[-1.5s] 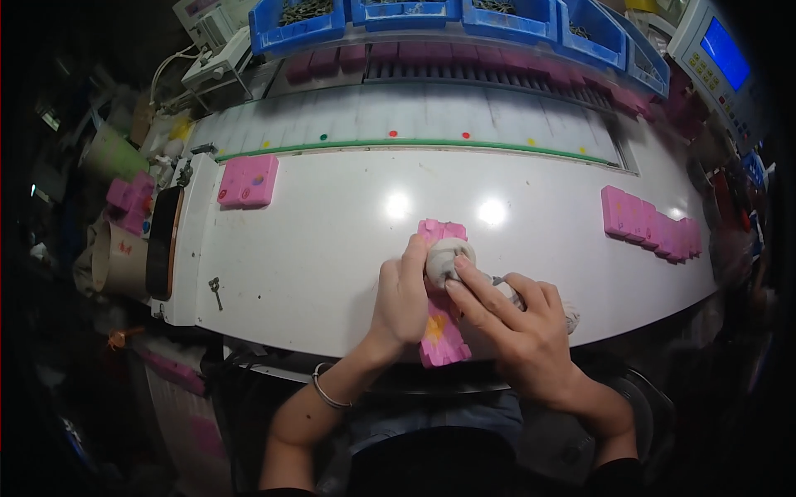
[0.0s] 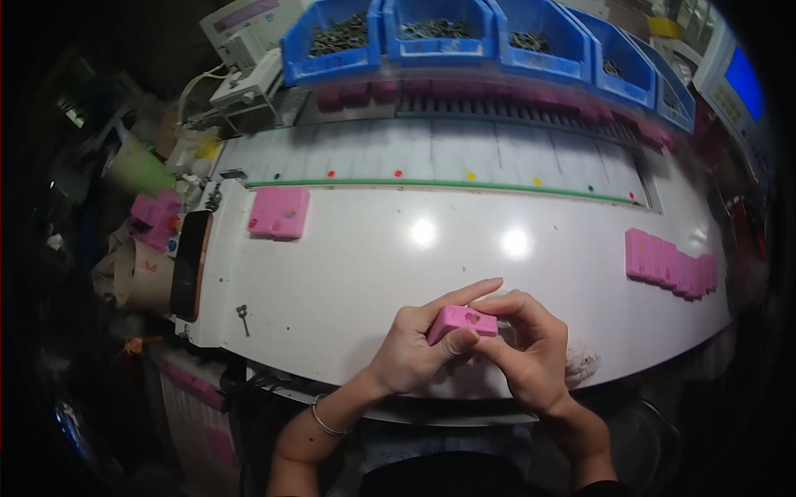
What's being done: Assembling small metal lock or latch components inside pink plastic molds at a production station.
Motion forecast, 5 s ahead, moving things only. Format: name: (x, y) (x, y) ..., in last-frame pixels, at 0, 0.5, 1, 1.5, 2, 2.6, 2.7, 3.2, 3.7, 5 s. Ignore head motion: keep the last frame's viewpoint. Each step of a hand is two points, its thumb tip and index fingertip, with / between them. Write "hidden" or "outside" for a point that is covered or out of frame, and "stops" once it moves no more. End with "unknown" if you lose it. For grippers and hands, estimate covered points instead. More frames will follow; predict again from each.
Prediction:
pink rubber mold: (461, 324) (270, 130) (250, 137) (250, 137) hidden hidden hidden hidden hidden hidden
pink rubber mold: (290, 212) (290, 212) (290, 212) (469, 293) (473, 313) (458, 375) (459, 393) stops
small dark green molded part with stem: hidden hidden hidden hidden (460, 283) (526, 335) (517, 344) (510, 372) (508, 388) (511, 386)
left hand: (483, 336)/(486, 277) (279, 135)/(282, 138) (310, 188)/(283, 170) (486, 303)/(477, 287) (438, 251)/(490, 275) (460, 294)/(496, 334) (462, 324)/(492, 352) (482, 375)/(490, 361) (485, 382)/(492, 376) (486, 387)/(488, 377)
right hand: (470, 344)/(474, 308) (457, 319)/(452, 301) (443, 329)/(440, 315) (455, 339)/(488, 267) (479, 378)/(503, 348) (554, 323)/(543, 320) (546, 338)/(535, 330) (537, 368)/(531, 359) (536, 372)/(528, 368) (537, 375)/(529, 370)

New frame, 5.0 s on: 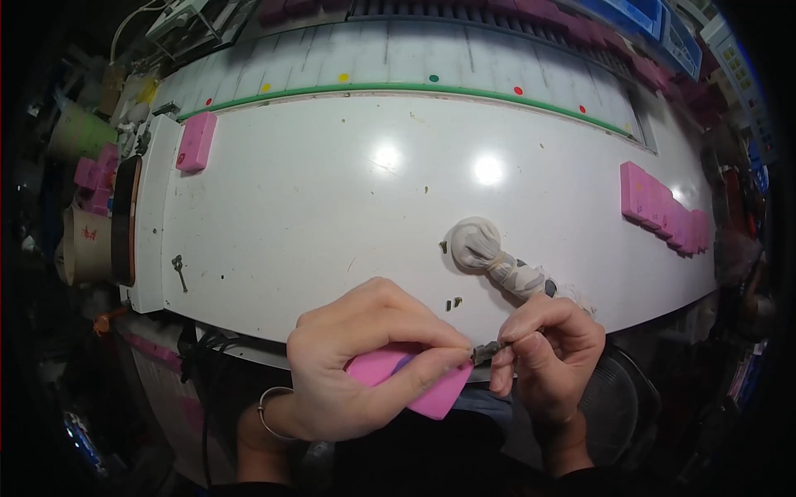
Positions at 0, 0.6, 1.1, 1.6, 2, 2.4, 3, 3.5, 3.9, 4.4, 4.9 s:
pink rubber mold: (413, 378) (411, 393) (417, 393) (416, 394) (418, 389) (417, 365) (419, 357) (397, 355) (362, 337) (373, 336) (385, 334)
small dark green molded part with stem: (485, 352) (482, 362) (486, 357) (480, 356) (477, 353) (466, 330) (456, 332) (431, 333) (405, 340) (424, 342) (444, 349)
left hand: (450, 354)/(452, 341) (454, 375)/(462, 357) (449, 370)/(465, 346) (437, 366)/(459, 348) (434, 359)/(461, 344) (448, 345)/(457, 325) (451, 344)/(460, 327) (426, 344)/(433, 326) (375, 343)/(393, 324) (385, 344)/(399, 317) (408, 353)/(440, 330)
right hand: (519, 335)/(510, 328) (502, 356)/(505, 348) (503, 354)/(509, 343) (492, 361)/(501, 348) (492, 360)/(501, 345) (490, 341)/(502, 311) (491, 338)/(485, 349) (461, 330)/(467, 304) (427, 342)/(420, 325) (458, 350)/(442, 333) (484, 347)/(488, 339)

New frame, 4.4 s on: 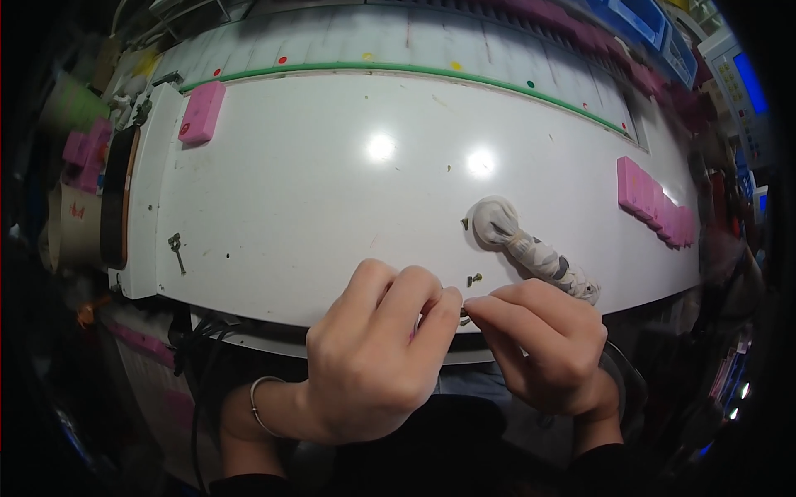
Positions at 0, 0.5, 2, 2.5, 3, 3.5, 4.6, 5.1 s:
pink rubber mold: (401, 309) (425, 303) (475, 256) (498, 265) (499, 234) (510, 235) (204, 33) (179, 39)
pink rubber mold: (201, 113) (201, 113) (201, 113) (201, 113) (201, 113) (201, 113) (201, 113) (305, 127)
white cloth powder pouch: (531, 252) (531, 252) (550, 234) (522, 243) (495, 273) (552, 250) stops
small dark green molded part with stem: (464, 313) (482, 319) hidden hidden hidden hidden hidden hidden
left hand: (422, 318)/(442, 287) (443, 327)/(482, 299) (426, 177)/(484, 228) (448, 173)/(502, 226) (444, 176)/(477, 183) (486, 264)/(481, 179) (215, 42)/(191, 44) (317, 130)/(303, 130)
right hand: (493, 321)/(484, 302) (520, 315)/(530, 304) (556, 299)/(540, 248) (534, 294)/(502, 245) (534, 336)/(493, 281) (489, 269)/(493, 220) (420, 251)/(415, 239) (415, 250)/(432, 168)

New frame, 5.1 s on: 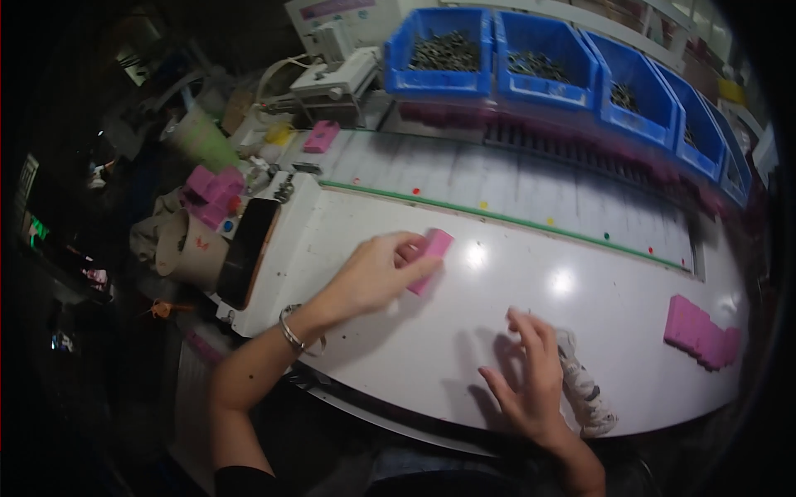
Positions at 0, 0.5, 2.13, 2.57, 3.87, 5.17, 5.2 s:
pink rubber mold: (429, 260) (557, 348) (513, 412) (494, 442) (498, 438) (450, 393) (441, 389)
small dark green molded part with stem: hidden (563, 343) (554, 360) (538, 400) (515, 410) (438, 35) (438, 35)
left hand: (438, 264)/(423, 254) (554, 315)/(566, 351) (540, 372)/(536, 361) (508, 423)/(518, 404) (521, 421)/(524, 410) (434, 324)/(465, 333) (419, 318)/(458, 328)
right hand: (489, 367)/(516, 313) (535, 375)/(592, 346) (569, 359)/(561, 364) (545, 408)/(552, 401) (532, 423)/(543, 418) (497, 128)/(488, 125) (479, 114)/(471, 107)

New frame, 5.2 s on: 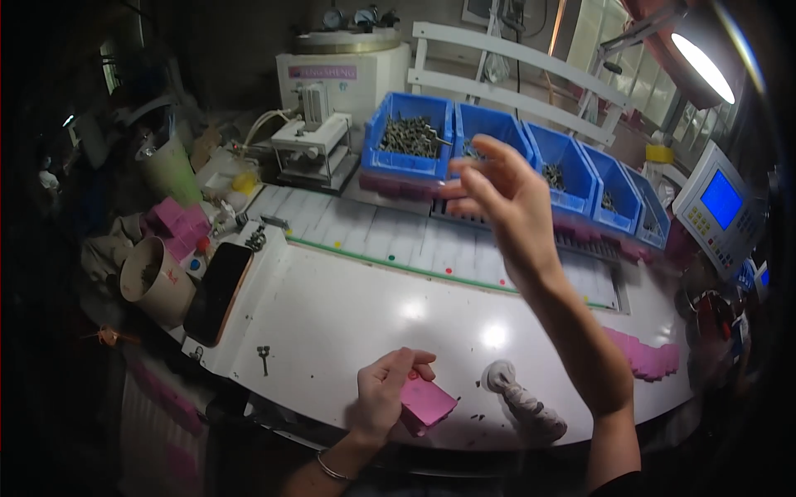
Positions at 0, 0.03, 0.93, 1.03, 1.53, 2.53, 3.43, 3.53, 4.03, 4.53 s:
pink rubber mold: (424, 403) (417, 400) (473, 392) (472, 393) (497, 375) (459, 389) (478, 388) (492, 384) (490, 390) (398, 269)
white cloth powder pouch: (524, 401) (524, 401) (510, 388) (509, 390) (512, 385) (519, 374) (525, 387) stops
left hand: (402, 351)/(425, 360) (389, 347)/(418, 357) (463, 345)/(491, 376) (462, 345)/(488, 374) (507, 389)/(493, 349) (440, 347)/(474, 374) (461, 351)/(486, 374) (467, 369)/(492, 385) (486, 397)/(487, 373) (409, 285)/(387, 258)
right hand: (462, 204)/(454, 201) (451, 194)/(444, 188) (498, 410)/(487, 385) (499, 412)/(488, 385) (522, 375)/(508, 367) (523, 411)/(517, 371) (503, 417)/(510, 368) (489, 415)/(510, 363) (492, 401)/(502, 381) (473, 372)/(491, 336)

